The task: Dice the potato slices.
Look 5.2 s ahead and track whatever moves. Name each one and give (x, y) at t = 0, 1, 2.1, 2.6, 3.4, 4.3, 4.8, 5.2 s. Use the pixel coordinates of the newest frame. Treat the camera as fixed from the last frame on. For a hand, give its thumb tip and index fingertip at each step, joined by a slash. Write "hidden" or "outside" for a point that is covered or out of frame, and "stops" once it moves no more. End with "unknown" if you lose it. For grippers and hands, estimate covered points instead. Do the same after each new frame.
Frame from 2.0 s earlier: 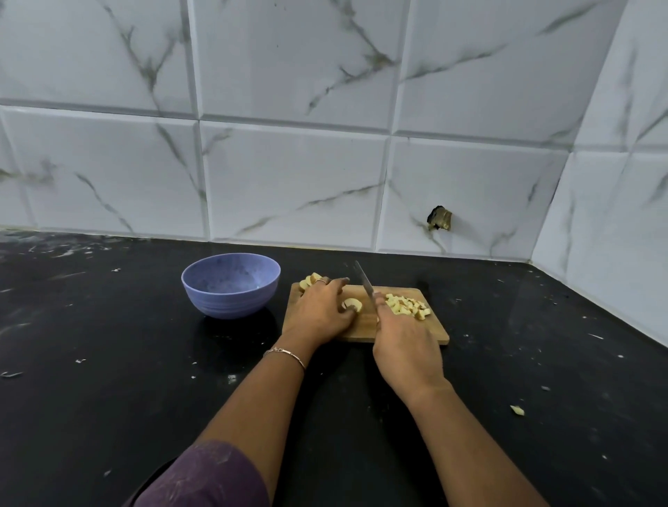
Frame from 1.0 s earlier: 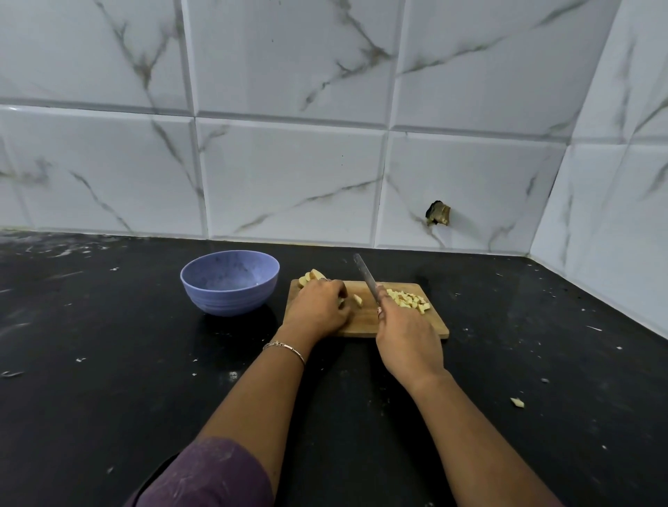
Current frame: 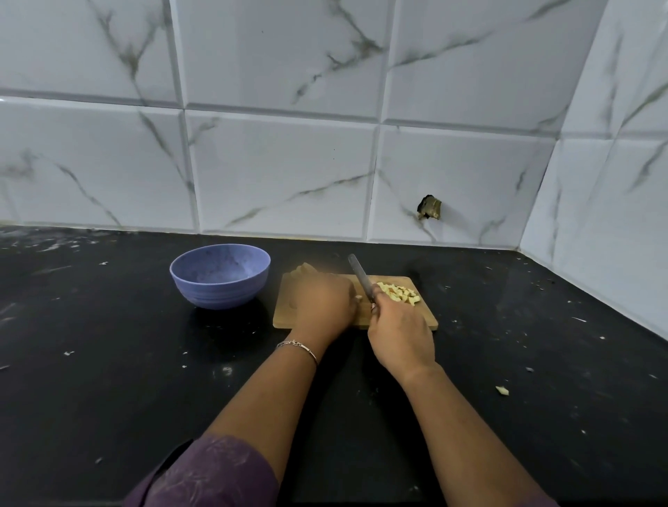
small kitchen knife: (367, 287) (368, 303) (365, 302) (362, 303) (364, 301) (352, 303) (364, 299) (357, 309)
left hand: (354, 290)/(350, 290) (348, 296)/(350, 296) (347, 294)/(342, 297) (347, 296)/(344, 303) (347, 294)/(344, 298) (348, 295)/(342, 301) (329, 287)/(336, 286) (307, 288)/(315, 272)
right hand: (374, 300)/(372, 272) (378, 317)/(374, 285) (381, 320)/(368, 286) (372, 318)/(366, 283) (376, 320)/(368, 284) (372, 318)/(354, 285) (374, 309)/(369, 279) (368, 314)/(361, 288)

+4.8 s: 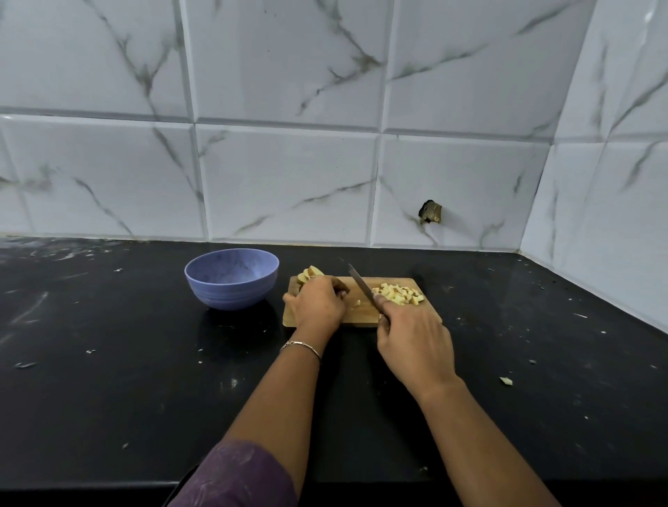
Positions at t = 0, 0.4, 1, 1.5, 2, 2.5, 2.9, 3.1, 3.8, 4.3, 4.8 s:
small kitchen knife: (371, 296) (363, 306) (374, 302) (370, 301) (367, 301) (368, 299) (366, 300) (366, 300) (355, 311) (359, 309) (362, 310)
left hand: (336, 287)/(342, 286) (315, 288)/(322, 273) (336, 290)/(335, 275) (336, 299)/(331, 280) (322, 296)/(329, 297) (342, 295)/(343, 280) (346, 292)/(331, 281) (339, 295)/(329, 292) (322, 298)/(321, 291) (341, 298)/(333, 297) (338, 299)/(336, 296)
right hand: (380, 304)/(374, 277) (375, 310)/(367, 285) (385, 313)/(377, 284) (377, 310)/(373, 279) (376, 311)/(370, 282) (376, 308)/(372, 280) (376, 309)/(371, 279) (375, 309)/(371, 280) (364, 313)/(354, 284) (372, 316)/(359, 289) (379, 327)/(373, 299)

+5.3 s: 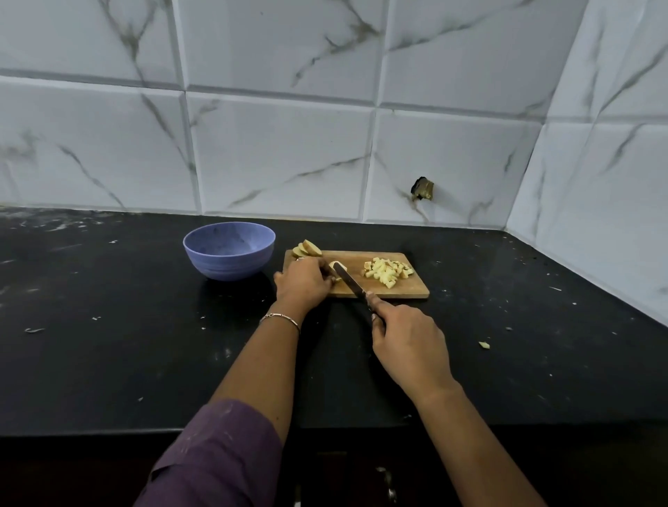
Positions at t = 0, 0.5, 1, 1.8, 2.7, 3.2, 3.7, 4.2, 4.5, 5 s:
small kitchen knife: (357, 289) (351, 289) (352, 284) (344, 291) (365, 289) (372, 281) stops
left hand: (332, 273)/(329, 270) (331, 274)/(332, 273) (326, 278)/(323, 273) (328, 277)/(324, 277) (320, 267)/(326, 263) (338, 271)/(337, 263) (343, 271)/(341, 265) (330, 270)/(339, 253) (339, 270)/(337, 257) (329, 267)/(330, 255)
right hand: (375, 305)/(370, 275) (371, 310)/(364, 276) (372, 304)/(369, 272) (367, 315)/(356, 273) (385, 312)/(381, 274) (389, 306)/(388, 269) (387, 305)/(387, 270) stops

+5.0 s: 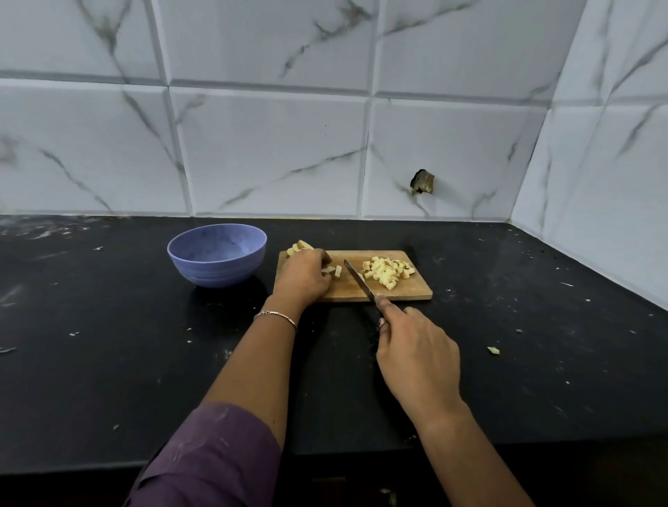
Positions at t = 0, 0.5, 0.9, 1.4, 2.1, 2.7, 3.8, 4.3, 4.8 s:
potato slice: (337, 271) (339, 271) (339, 271) (340, 272) (345, 281) (344, 282) stops
left hand: (325, 269)/(326, 256) (323, 269)/(318, 261) (334, 256)/(328, 256) (339, 266)/(332, 266) (337, 276)/(332, 276) (343, 289)/(336, 277) (340, 291)/(334, 279) (342, 293)/(333, 278) (334, 287)/(331, 280)
right hand: (382, 309)/(382, 275) (383, 309)/(383, 275) (383, 308)/(384, 274) (388, 314)/(391, 275) (381, 313)/(377, 279) (376, 315)/(362, 292) (368, 311)/(361, 280) (381, 311)/(370, 275) (368, 309)/(362, 275)

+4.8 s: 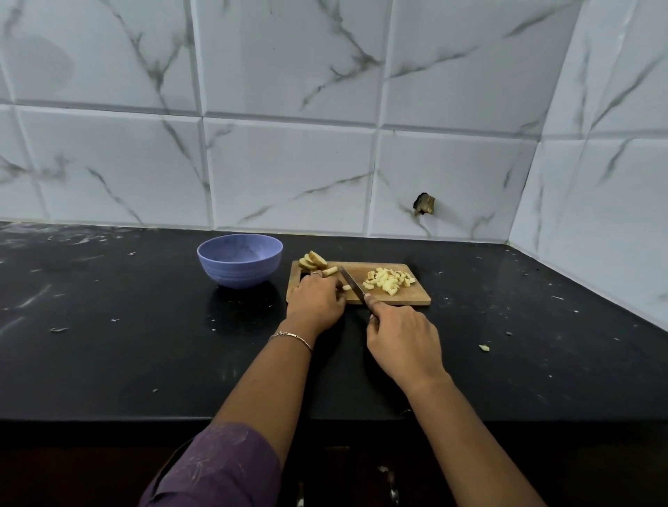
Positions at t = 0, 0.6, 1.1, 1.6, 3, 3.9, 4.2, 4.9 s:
small kitchen knife: (359, 292) (352, 293) (366, 291) (354, 292) (345, 292) (374, 281) (373, 269) (361, 267)
left hand: (342, 291)/(339, 285) (342, 291)/(337, 287) (343, 290)/(336, 286) (334, 289)/(334, 290) (315, 281)/(319, 271) (316, 282)/(318, 268) (311, 275)/(313, 270) (329, 266)/(319, 266)
right hand: (371, 306)/(367, 277) (370, 314)/(357, 280) (380, 307)/(371, 275) (366, 305)/(361, 277) (367, 308)/(359, 279) (386, 293)/(378, 270) (383, 274)/(375, 259) (374, 270)/(365, 253)

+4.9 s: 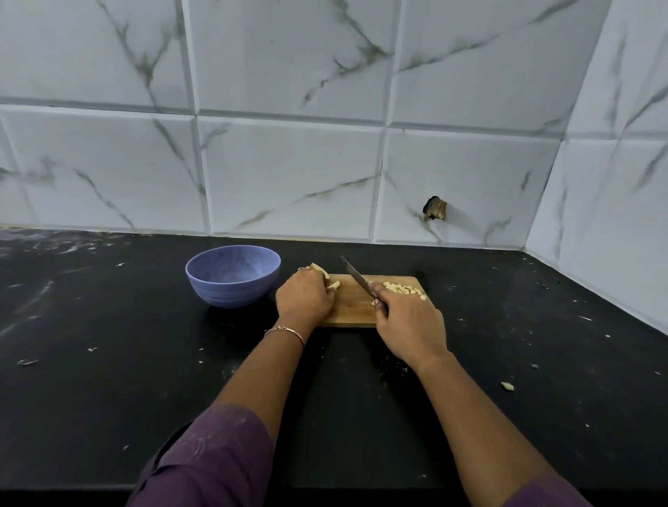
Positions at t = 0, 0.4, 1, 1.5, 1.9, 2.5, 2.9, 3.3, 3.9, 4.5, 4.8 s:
small kitchen knife: (366, 286) (364, 287) (363, 302) (361, 305) (354, 303) (353, 304) (349, 301) (361, 301) (352, 303) (349, 304) (357, 301)
potato strip: (334, 285) (346, 294) (350, 306) (349, 306) (348, 306) (346, 306) stops
left hand: (331, 282)/(321, 281) (338, 288)/(332, 286) (341, 302)/(337, 301) (340, 302)/(336, 301) (340, 300)/(337, 301) (341, 302)/(336, 300) (340, 300)/(337, 300) (344, 302)/(335, 297) (340, 301)/(337, 303) stops
right hand: (381, 291)/(371, 271) (379, 295)/(371, 274) (376, 314)/(371, 290) (373, 316)/(368, 293) (371, 319)/(357, 290) (366, 314)/(359, 290) (366, 322)/(353, 289) (378, 311)/(369, 286) (366, 316)/(360, 290) (368, 323)/(354, 291) (373, 315)/(365, 286)

